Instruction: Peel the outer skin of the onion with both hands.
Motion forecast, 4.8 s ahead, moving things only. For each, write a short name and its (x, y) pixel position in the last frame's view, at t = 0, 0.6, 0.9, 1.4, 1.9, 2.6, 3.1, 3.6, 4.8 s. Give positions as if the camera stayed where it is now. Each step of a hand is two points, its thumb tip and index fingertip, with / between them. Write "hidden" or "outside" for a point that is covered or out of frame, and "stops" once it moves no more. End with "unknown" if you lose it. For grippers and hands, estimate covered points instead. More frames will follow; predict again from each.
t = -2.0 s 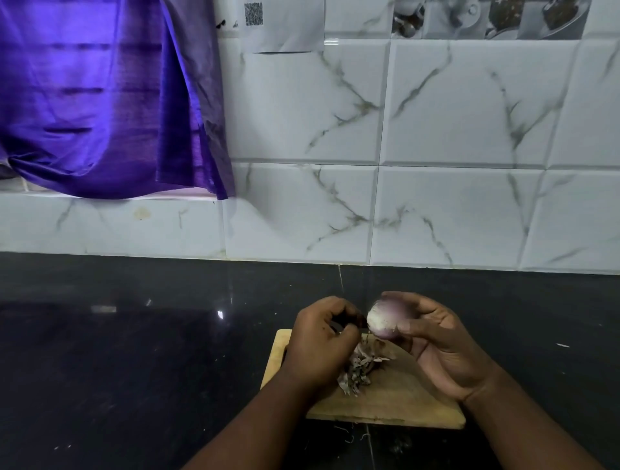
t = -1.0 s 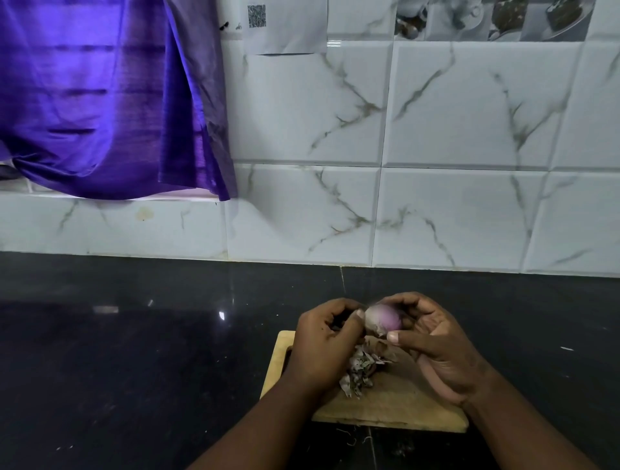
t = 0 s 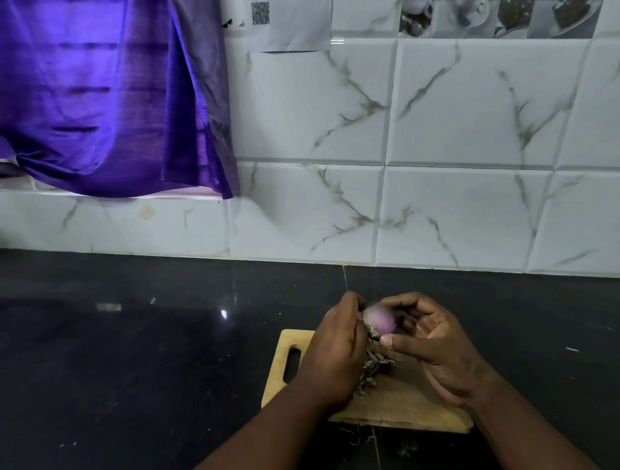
left hand: (365, 316)/(370, 321) (371, 307)/(374, 319) (365, 306)/(368, 321) (364, 311)/(373, 314) (362, 307)/(372, 310) (360, 313)/(368, 307) (358, 312)/(365, 308) (359, 315)/(367, 313) (365, 305)/(361, 328)
right hand: (383, 347)/(382, 307) (394, 335)/(384, 302) (394, 341)/(380, 304) (398, 336)/(379, 303) (393, 330)/(383, 300) (397, 318)/(381, 302) (394, 320)/(377, 307) (392, 328)/(378, 308) (397, 332)/(381, 308)

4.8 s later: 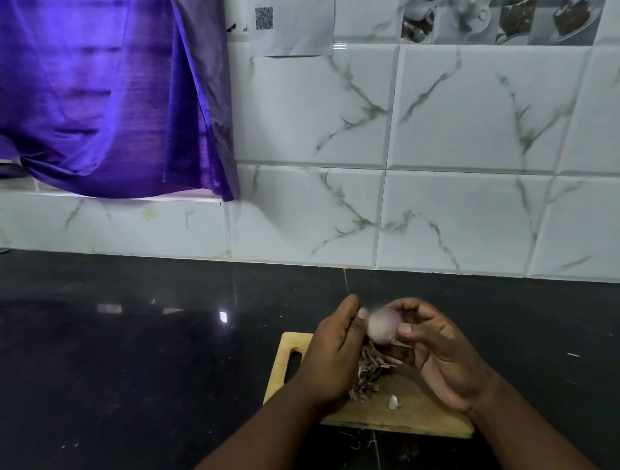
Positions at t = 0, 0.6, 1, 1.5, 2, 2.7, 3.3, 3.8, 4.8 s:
small purple-white onion: (384, 326) (384, 317) (376, 322) (380, 315) (374, 319) (381, 313) (384, 315) (381, 308) (379, 322)
left hand: (367, 308)/(362, 332) (364, 314)/(368, 319) (359, 325)/(363, 326) (364, 310)/(377, 313) (358, 318)/(371, 317) (361, 304)/(370, 315) (356, 310)/(360, 324) (368, 305)/(373, 322) (361, 317)/(365, 324)
right hand: (399, 336)/(383, 312) (394, 325)/(389, 305) (388, 337)/(381, 308) (392, 327)/(387, 302) (385, 338)/(382, 306) (393, 317)/(383, 299) (401, 320)/(387, 304) (398, 313)/(385, 298) (390, 331)/(383, 307)

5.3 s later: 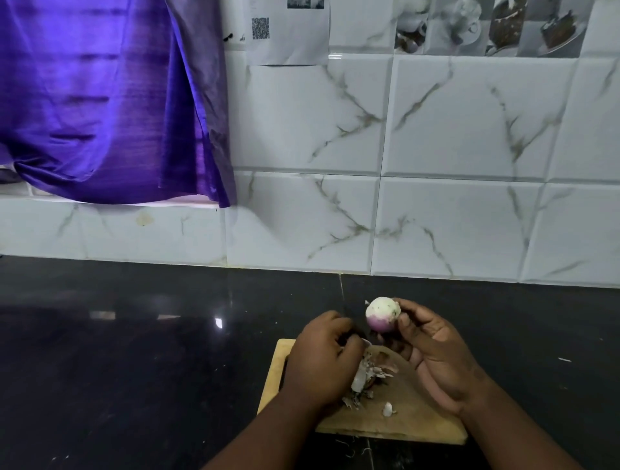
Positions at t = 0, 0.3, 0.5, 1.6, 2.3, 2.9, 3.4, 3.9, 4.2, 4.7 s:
small purple-white onion: (384, 315) (370, 320) (365, 325) (372, 320) (377, 324) (360, 350) (377, 313) (369, 322) stops
left hand: (357, 331)/(363, 342) (358, 316)/(360, 330) (350, 321)/(356, 333) (353, 312)/(359, 322) (340, 310)/(340, 333) (355, 311)/(362, 295) (364, 309)/(367, 320) (349, 311)/(364, 318) (349, 316)/(362, 314) (342, 323)/(357, 321)
right hand: (397, 321)/(383, 306) (382, 333)/(378, 314) (369, 339)/(376, 319) (384, 330)/(375, 313) (391, 333)/(373, 312) (369, 351)/(360, 332) (389, 323)/(382, 300) (374, 334)/(377, 316) (373, 335)/(379, 315) (383, 335)/(377, 312)

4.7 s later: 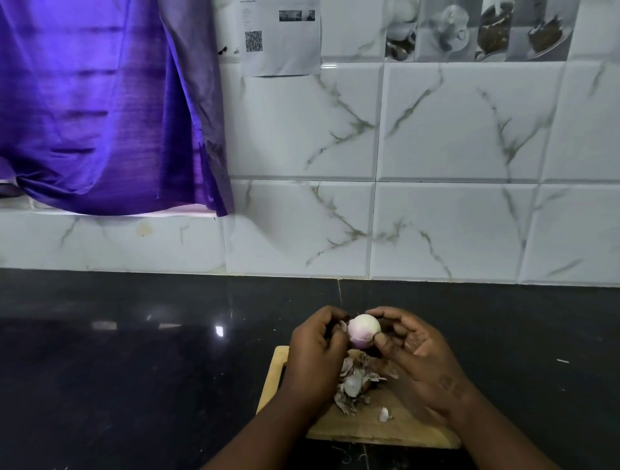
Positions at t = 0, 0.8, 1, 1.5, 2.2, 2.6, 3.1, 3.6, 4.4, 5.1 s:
left hand: (338, 329)/(352, 327) (357, 325)/(361, 327) (352, 326)/(361, 325) (357, 330)/(359, 329) (348, 319)/(358, 325) (354, 325)/(364, 328) (331, 322)/(339, 326) (360, 328)/(364, 325) (334, 321)/(349, 300) (347, 324)/(353, 333)
right hand: (378, 340)/(372, 317) (366, 341)/(372, 318) (365, 344)/(373, 319) (367, 346)/(373, 322) (374, 334)/(365, 318) (373, 335)/(369, 322) (381, 333)/(371, 319) (375, 333)/(372, 318) (373, 337)/(360, 319) (366, 339)/(362, 322)

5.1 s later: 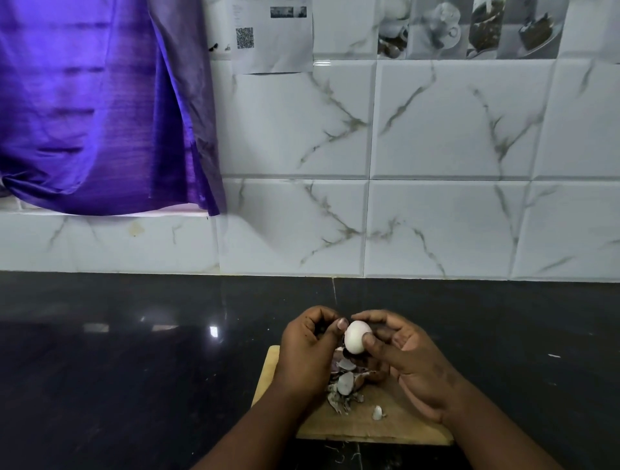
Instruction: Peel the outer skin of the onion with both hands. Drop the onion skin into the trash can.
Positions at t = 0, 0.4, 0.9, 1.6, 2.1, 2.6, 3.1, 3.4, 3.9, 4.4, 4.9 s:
small purple-white onion: (357, 337) (372, 320) (364, 328) (369, 323) (358, 330) (367, 322) (371, 327) (356, 323) (354, 340) (99, 409) outside
pile of onion skins: (346, 382) (346, 382) (346, 382) (346, 382) (346, 382) (346, 382) (358, 377) (346, 375) (326, 371) outside outside
left hand: (340, 323)/(346, 331) (340, 320)/(349, 312) (355, 331)/(353, 324) (340, 317)/(353, 301) (336, 323)/(337, 317) (353, 332)/(358, 329) (341, 320)/(341, 322) (344, 310)/(374, 330) (289, 342)/(323, 330) outside unknown
right hand: (359, 337)/(356, 320) (384, 317)/(366, 309) (373, 321)/(355, 318) (380, 318)/(372, 318) (369, 326)/(369, 327) (369, 323)/(373, 321) (373, 314)/(360, 321) (356, 321)/(349, 328) (371, 336)/(335, 343) (118, 406)/(68, 405) outside

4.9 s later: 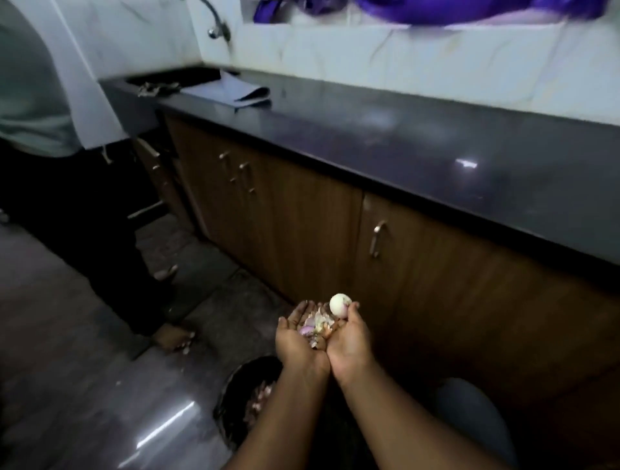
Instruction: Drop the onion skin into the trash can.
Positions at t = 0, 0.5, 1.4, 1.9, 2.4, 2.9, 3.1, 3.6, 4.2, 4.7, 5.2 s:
small purple-white onion: (341, 305) (287, 340) outside outside outside outside outside outside outside outside outside
pile of onion skins: (319, 326) (274, 371) hidden hidden hidden hidden hidden hidden hidden hidden hidden
left hand: (285, 319)/(311, 304) (238, 360)/(270, 350) (617, 223)/(610, 203) outside outside outside outside outside outside outside outside
right hand: (354, 302)/(320, 303) (283, 334)/(279, 336) outside outside outside outside outside outside outside outside outside

